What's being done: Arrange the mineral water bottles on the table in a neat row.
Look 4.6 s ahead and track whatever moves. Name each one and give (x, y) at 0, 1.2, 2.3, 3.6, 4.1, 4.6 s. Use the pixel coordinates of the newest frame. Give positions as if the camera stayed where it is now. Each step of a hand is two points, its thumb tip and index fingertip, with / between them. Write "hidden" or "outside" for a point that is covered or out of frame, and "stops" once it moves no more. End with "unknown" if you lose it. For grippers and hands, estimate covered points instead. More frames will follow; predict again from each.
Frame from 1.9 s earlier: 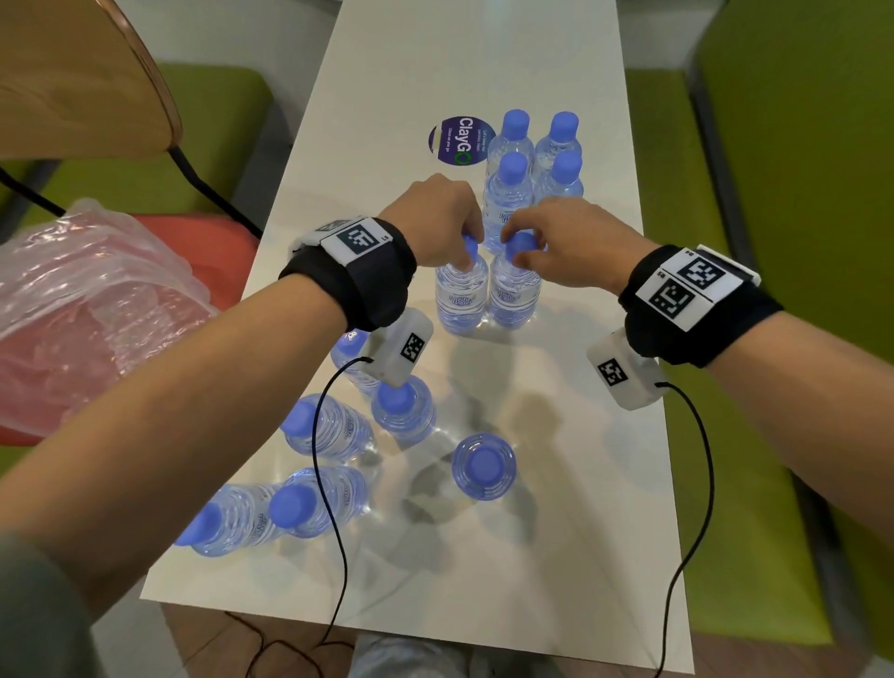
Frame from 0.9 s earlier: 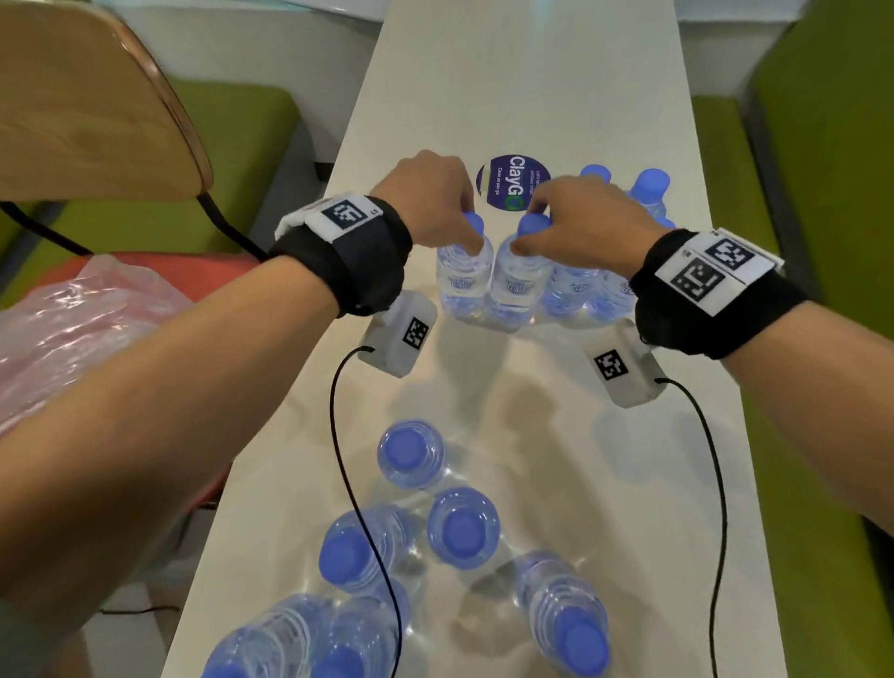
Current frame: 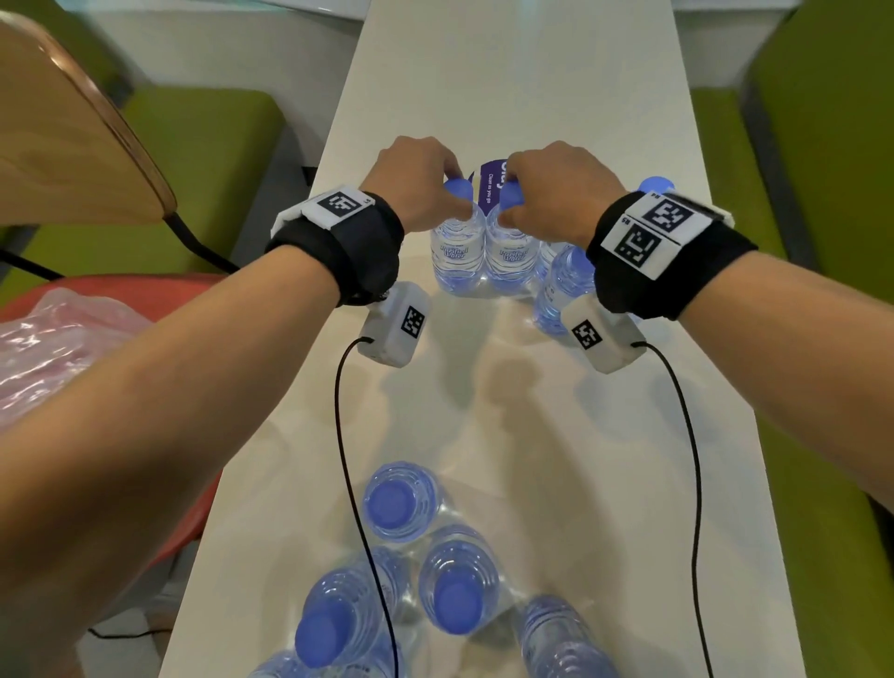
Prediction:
small water bottle with blue cap: (401, 503) (401, 503) (462, 432) (484, 419) (483, 413) (461, 335)
small water bottle with blue cap: (460, 583) (460, 583) (526, 453) (551, 426) (545, 416) (519, 336)
left hand: (471, 203)/(461, 184) (419, 331)/(413, 306) (471, 433)/(462, 410) (482, 412)/(508, 383) (494, 408)/(481, 374) (467, 316)/(465, 293)
right hand: (504, 211)/(514, 193) (455, 426)/(451, 381) (536, 447)/(544, 421) (529, 397)/(602, 388) (540, 406)/(564, 378) (508, 310)/(537, 294)

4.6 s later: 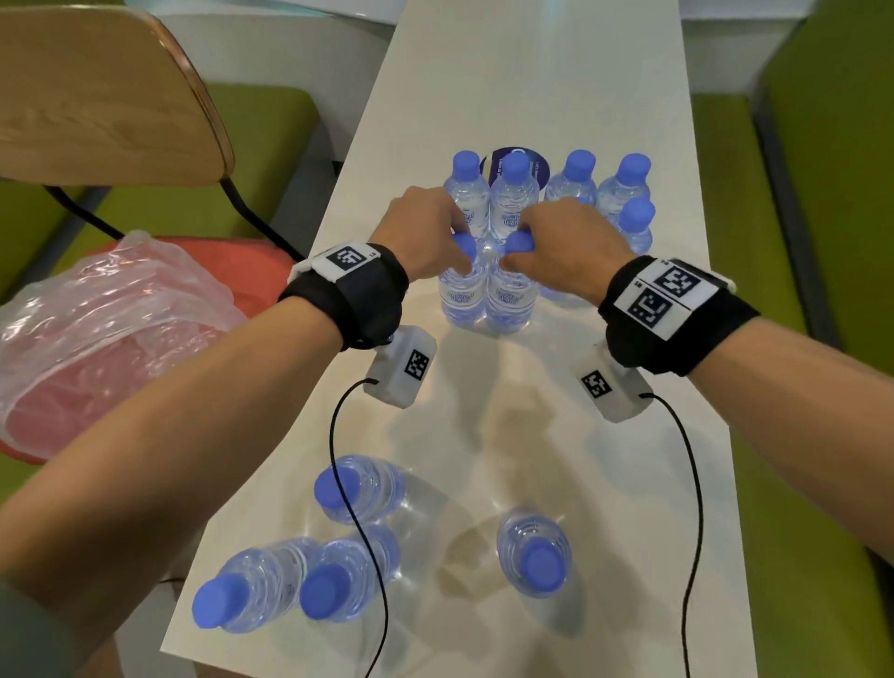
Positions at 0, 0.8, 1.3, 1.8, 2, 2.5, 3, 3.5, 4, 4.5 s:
small water bottle with blue cap: (462, 284) (463, 251) stops
small water bottle with blue cap: (511, 285) (508, 251) stops
small water bottle with blue cap: (348, 573) (348, 573) (348, 573) (348, 573) (348, 573) (354, 591) (432, 571) (449, 423) (452, 411) (455, 416)
small water bottle with blue cap: (535, 554) (535, 554) (535, 554) (535, 554) (535, 554) (533, 558) (530, 508) (521, 408) (516, 395) (520, 410)
left hand: (467, 262)/(466, 245) (465, 227)/(463, 212) (467, 228)/(460, 207) (463, 279)/(455, 285) (456, 383)/(443, 390) (368, 598)/(344, 561) (432, 560)/(427, 540) (468, 405)/(459, 389) (461, 398)/(451, 371) (447, 394)/(465, 369)
right hand: (501, 257)/(527, 246) (509, 212)/(526, 211) (507, 221)/(527, 210) (495, 330)/(505, 302) (474, 437)/(479, 401) (505, 585)/(516, 514) (526, 507)/(539, 472) (517, 389)/(526, 363) (509, 379)/(531, 352) (496, 380)/(550, 385)

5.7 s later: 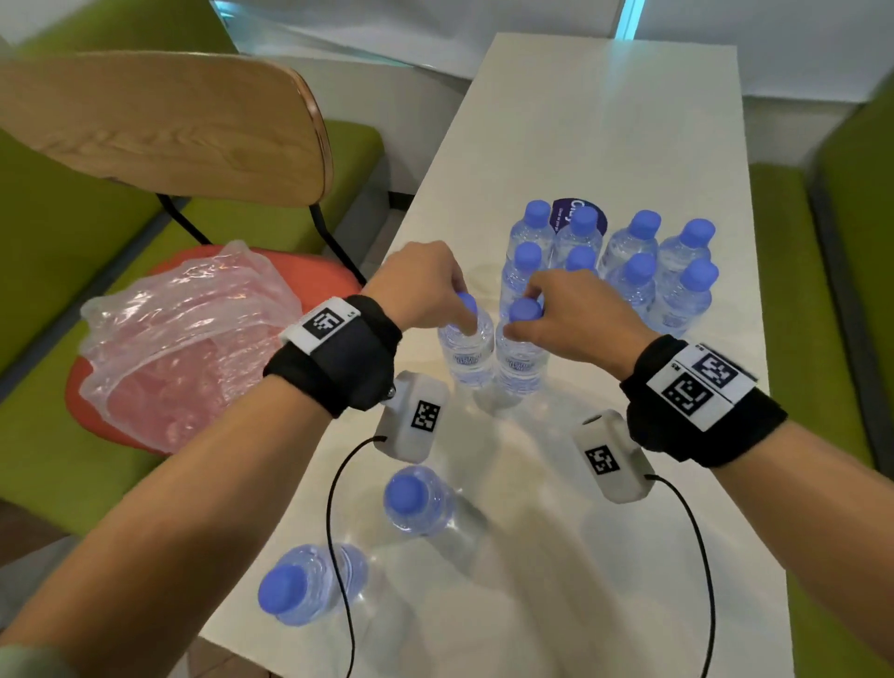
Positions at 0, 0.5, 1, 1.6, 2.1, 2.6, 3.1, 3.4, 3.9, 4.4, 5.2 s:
small water bottle with blue cap: (468, 343) (423, 262) (442, 249) (439, 249) (439, 242) stops
small water bottle with blue cap: (521, 348) (470, 253) (485, 256) (482, 254) (482, 243) stops
small water bottle with blue cap: (418, 500) (418, 500) (418, 500) (418, 500) (418, 500) (418, 500) (417, 505) (451, 467) (486, 414) (482, 419) (480, 424)
small water bottle with blue cap: (311, 582) (311, 582) (311, 582) (311, 582) (311, 582) (311, 582) (327, 567) (367, 504) (426, 418) (426, 420) (429, 425)
left hand: (473, 324)/(465, 310) (429, 243)/(422, 228) (446, 223)/(441, 211) (442, 226)/(430, 220) (429, 226)/(413, 211) (367, 446)/(365, 432) (318, 573)/(313, 556) (369, 485)/(360, 486) (449, 392)/(424, 384) (430, 410)/(432, 380) (423, 419)/(441, 384)
right hand: (511, 326)/(535, 315) (461, 225)/(479, 220) (475, 224)/(490, 214) (470, 222)/(483, 210) (479, 255)/(483, 232) (402, 497)/(412, 450) (406, 506)/(414, 469) (439, 462)/(448, 427) (476, 409)/(488, 378) (479, 409)/(470, 379) (482, 413)/(457, 382)

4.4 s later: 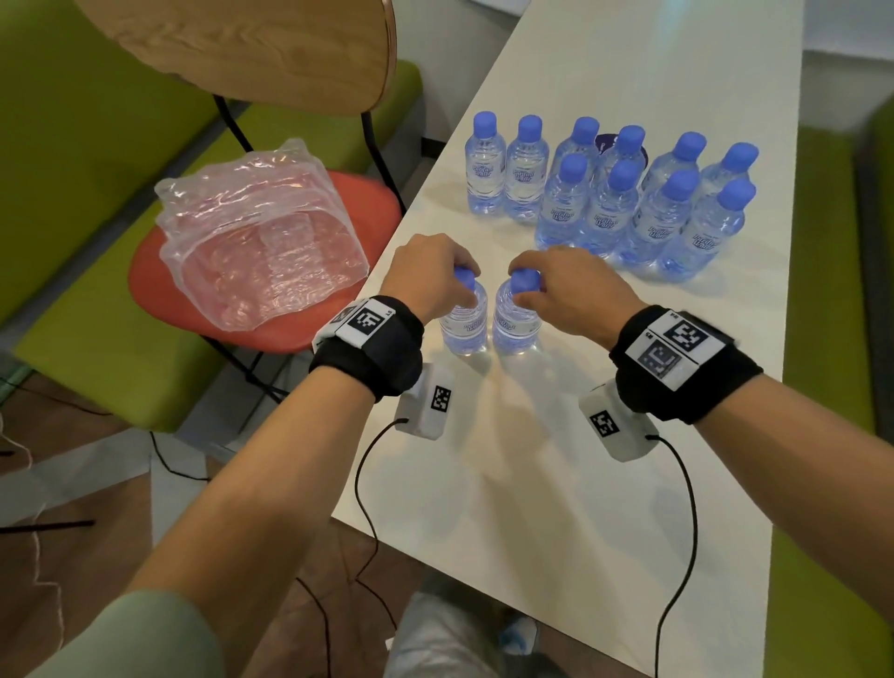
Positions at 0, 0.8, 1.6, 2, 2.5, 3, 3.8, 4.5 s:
small water bottle with blue cap: (517, 313) (514, 317) (511, 308) (509, 242) (516, 202) stops
small water bottle with blue cap: (464, 313) (467, 316) (463, 303) (465, 242) (478, 195) (478, 191) (471, 191) (471, 191)
left hand: (473, 293)/(476, 269) (466, 301)/(484, 273) (470, 287)/(459, 269) (473, 225)/(461, 209) (483, 175)/(472, 164) (491, 192)/(473, 165) (482, 222)/(473, 187) (490, 225)/(487, 177)
right hand: (518, 295)/(511, 272) (521, 299)/(499, 273) (501, 288)/(516, 271) (499, 216)/(518, 204) (513, 169)/(528, 163) (547, 216)/(555, 207) (685, 256)/(716, 240) (679, 250)/(716, 206)

